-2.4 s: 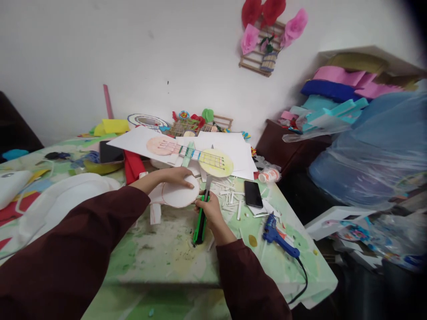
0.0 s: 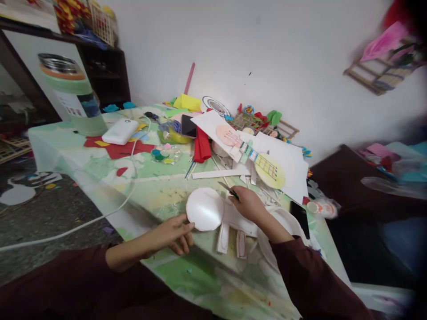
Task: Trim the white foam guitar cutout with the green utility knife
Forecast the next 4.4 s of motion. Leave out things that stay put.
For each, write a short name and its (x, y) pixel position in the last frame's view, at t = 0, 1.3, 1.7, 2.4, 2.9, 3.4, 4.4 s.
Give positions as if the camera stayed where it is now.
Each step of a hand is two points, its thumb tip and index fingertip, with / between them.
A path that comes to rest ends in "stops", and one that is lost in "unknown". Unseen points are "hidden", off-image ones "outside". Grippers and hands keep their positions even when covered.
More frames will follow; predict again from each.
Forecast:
white foam guitar cutout: (247, 224) (263, 177) (265, 200) (265, 202) (255, 200) (250, 198) (270, 192)
green utility knife: (235, 195) (309, 210) (296, 268) (282, 267) (270, 261) (263, 259) hidden
left hand: (198, 223)/(197, 226) (232, 202)/(241, 190) (244, 250)/(262, 253) (262, 271)/(273, 262) (248, 271)/(258, 257) (247, 265)/(257, 254) (279, 238)/(287, 230)
right hand: (232, 197)/(230, 196) (292, 191)/(295, 186) (302, 238)/(298, 230) (290, 241)/(288, 238) (275, 236)/(274, 230) (259, 239)/(265, 228) unknown

